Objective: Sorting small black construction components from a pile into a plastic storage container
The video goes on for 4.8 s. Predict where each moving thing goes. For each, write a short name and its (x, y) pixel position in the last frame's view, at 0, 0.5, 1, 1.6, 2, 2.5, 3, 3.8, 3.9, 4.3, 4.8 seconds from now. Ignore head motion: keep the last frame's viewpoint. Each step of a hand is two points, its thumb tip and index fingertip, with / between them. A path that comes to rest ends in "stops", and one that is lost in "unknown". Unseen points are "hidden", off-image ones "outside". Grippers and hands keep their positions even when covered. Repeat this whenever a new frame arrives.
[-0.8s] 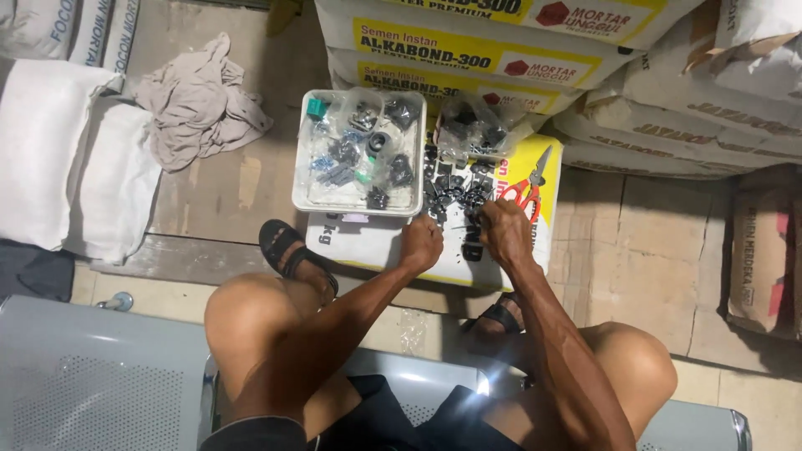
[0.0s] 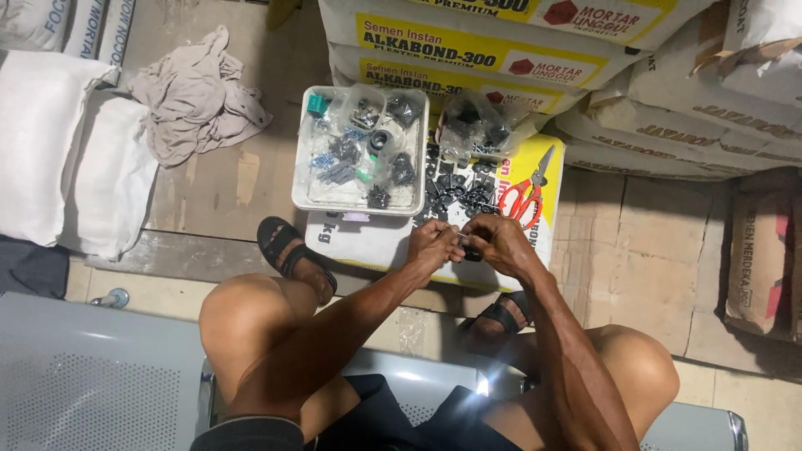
small black cable clip: (460, 234) (473, 226) (478, 226) (474, 232) (487, 225) hidden hidden hidden hidden hidden hidden
left hand: (455, 226)/(453, 231) (466, 227)/(465, 234) (471, 227)/(470, 234) (464, 233)/(464, 233) (443, 231)/(447, 232) (442, 233)/(444, 232) (439, 241)/(441, 239) (469, 200)/(469, 205) (471, 197)/(474, 204) (470, 202)/(472, 208) (473, 204)/(475, 203)
right hand: (466, 240)/(464, 234) (482, 227)/(477, 219) (488, 233)/(485, 226) (473, 243)/(474, 227) (483, 231)/(479, 221) (455, 210)/(464, 205) (442, 215)/(440, 200) (498, 203)/(496, 198) (501, 206)/(500, 196) (486, 208)/(485, 202) (481, 215)/(483, 212)

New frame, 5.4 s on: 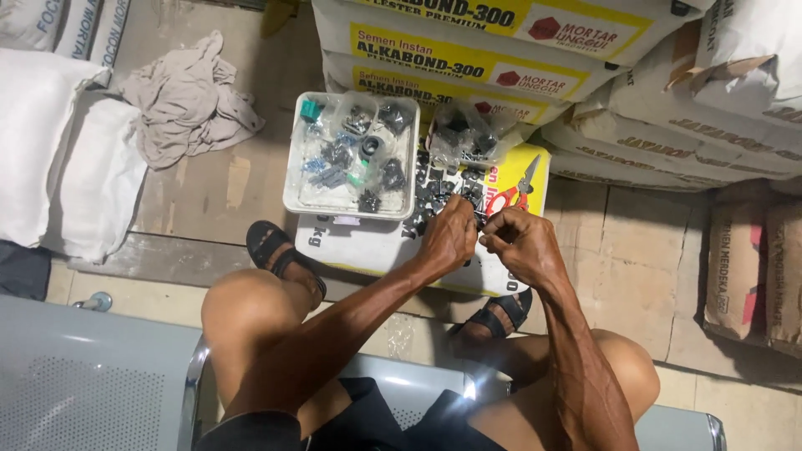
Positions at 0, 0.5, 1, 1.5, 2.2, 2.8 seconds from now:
small black cable clip: hidden hidden hidden hidden (466, 198) (486, 201)
left hand: (471, 223)/(469, 226) (431, 233)/(438, 234) (421, 230)/(426, 226) (424, 228)/(430, 226) (441, 219)/(442, 213) (466, 208)/(467, 215)
right hand: (485, 240)/(484, 237) (449, 210)/(455, 205) (452, 210)/(448, 206) (476, 196)/(471, 190) (468, 201)/(470, 195) (491, 207)/(489, 204)

